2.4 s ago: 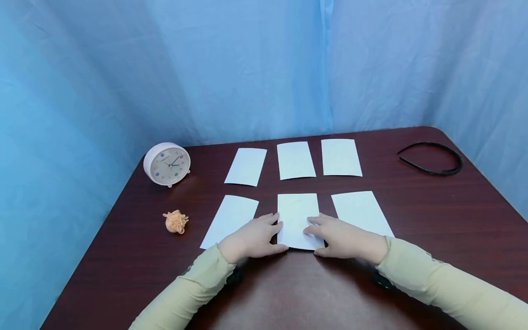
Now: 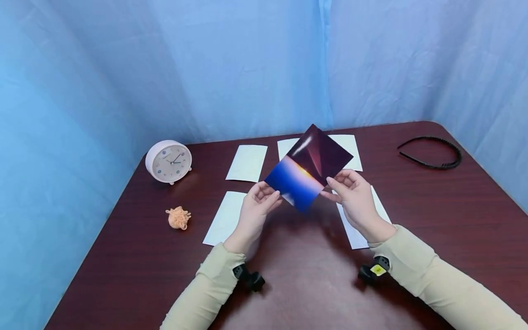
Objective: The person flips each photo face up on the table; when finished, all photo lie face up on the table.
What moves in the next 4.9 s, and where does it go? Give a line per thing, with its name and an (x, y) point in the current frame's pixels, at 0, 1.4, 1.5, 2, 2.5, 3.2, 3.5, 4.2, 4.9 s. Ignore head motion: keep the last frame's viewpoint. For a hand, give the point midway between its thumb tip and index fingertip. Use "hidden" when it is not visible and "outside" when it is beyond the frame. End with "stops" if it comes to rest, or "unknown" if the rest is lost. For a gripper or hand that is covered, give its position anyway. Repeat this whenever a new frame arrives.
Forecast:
sunset road photo: (308, 170) (288, 196) (287, 201) (294, 223) (298, 218) (298, 190) (298, 188) (299, 199) (303, 212)
left hand: (282, 189) (266, 193) (265, 193) (277, 201) (282, 194) (275, 181) (280, 188) (284, 193) (287, 206)
right hand: (332, 178) (339, 174) (334, 177) (314, 203) (316, 207) (322, 191) (323, 189) (322, 196) (323, 208)

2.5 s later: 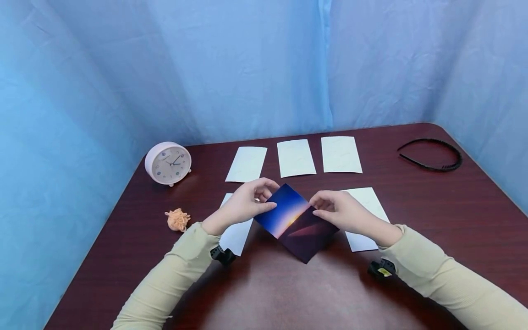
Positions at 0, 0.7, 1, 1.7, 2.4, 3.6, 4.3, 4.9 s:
sunset road photo: (296, 222) (296, 193) (295, 191) (297, 204) (301, 215) stops
left hand: (281, 197) (274, 183) (280, 190) (283, 195) (286, 208) (287, 209) (284, 203) (305, 197)
right hand: (316, 210) (322, 193) (322, 191) (322, 198) (322, 211) (324, 213) (330, 204) (354, 206)

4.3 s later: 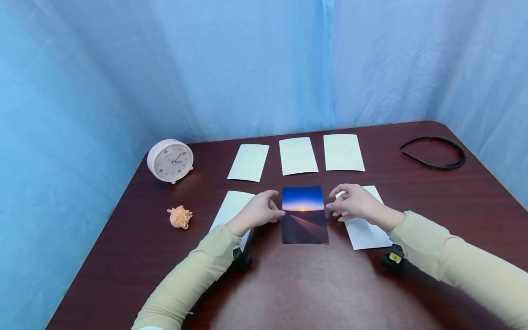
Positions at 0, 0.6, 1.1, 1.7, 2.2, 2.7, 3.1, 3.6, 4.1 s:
pink sky silhouette photo: (365, 229) (365, 229) (365, 229) (365, 229) (365, 229) (369, 215) stops
left hand: (286, 201) (307, 196) (333, 199) (362, 212) (367, 226) (363, 226) stops
right hand: (332, 202) (357, 204) (376, 208) (386, 215) (385, 221) (383, 222) (382, 230) stops

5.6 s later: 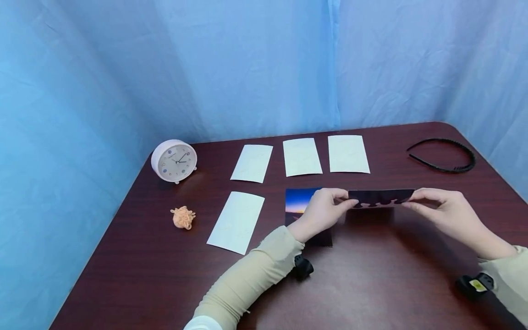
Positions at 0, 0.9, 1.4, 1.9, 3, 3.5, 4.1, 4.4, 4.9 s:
pink sky silhouette photo: (380, 198) (373, 167) (360, 161) (361, 172) (327, 211) (322, 217) (328, 209) (338, 196) (352, 189)
left hand: (355, 205) (341, 182) (334, 181) (332, 185) (308, 182) (311, 183) (305, 174) (315, 184) (329, 188)
right hand: (408, 205) (399, 178) (379, 178) (384, 175) (357, 198) (346, 218) (354, 212) (362, 204) (374, 196)

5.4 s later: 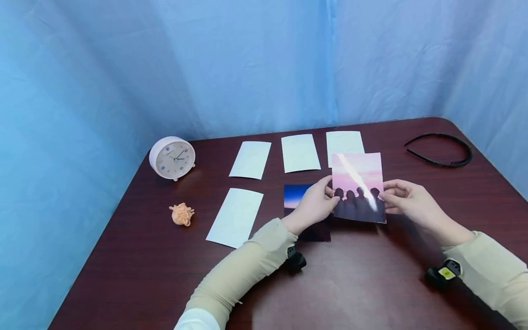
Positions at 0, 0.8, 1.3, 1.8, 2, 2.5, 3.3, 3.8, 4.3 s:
pink sky silhouette photo: (358, 188) (362, 204) (362, 206) (363, 206) (363, 207) (367, 204) stops
left hand: (340, 186) (347, 213) (349, 216) (349, 213) (348, 208) (339, 200) (288, 202) (251, 203) (230, 224)
right hand: (382, 191) (382, 206) (383, 209) (386, 209) (386, 208) (378, 201) (321, 202) (286, 207) (259, 225)

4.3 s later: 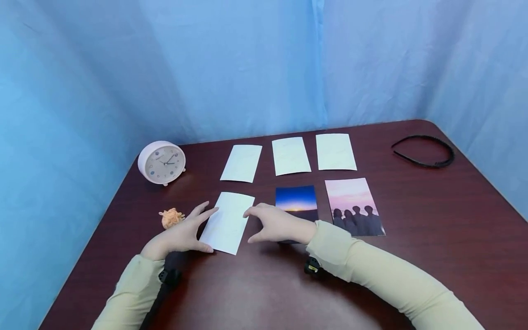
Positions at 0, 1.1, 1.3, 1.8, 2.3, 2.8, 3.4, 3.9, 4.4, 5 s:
steak dish photo: (228, 222) (228, 221) (228, 218) (232, 212) (234, 208) (234, 198) (245, 192) (253, 174) (253, 166) (253, 171)
left hand: (221, 228) (224, 234) (224, 233) (222, 228) (221, 216) (217, 196) (223, 185) (219, 184) (230, 188) (229, 190)
right hand: (250, 228) (242, 240) (240, 240) (238, 234) (243, 217) (251, 201) (268, 184) (282, 170) stops

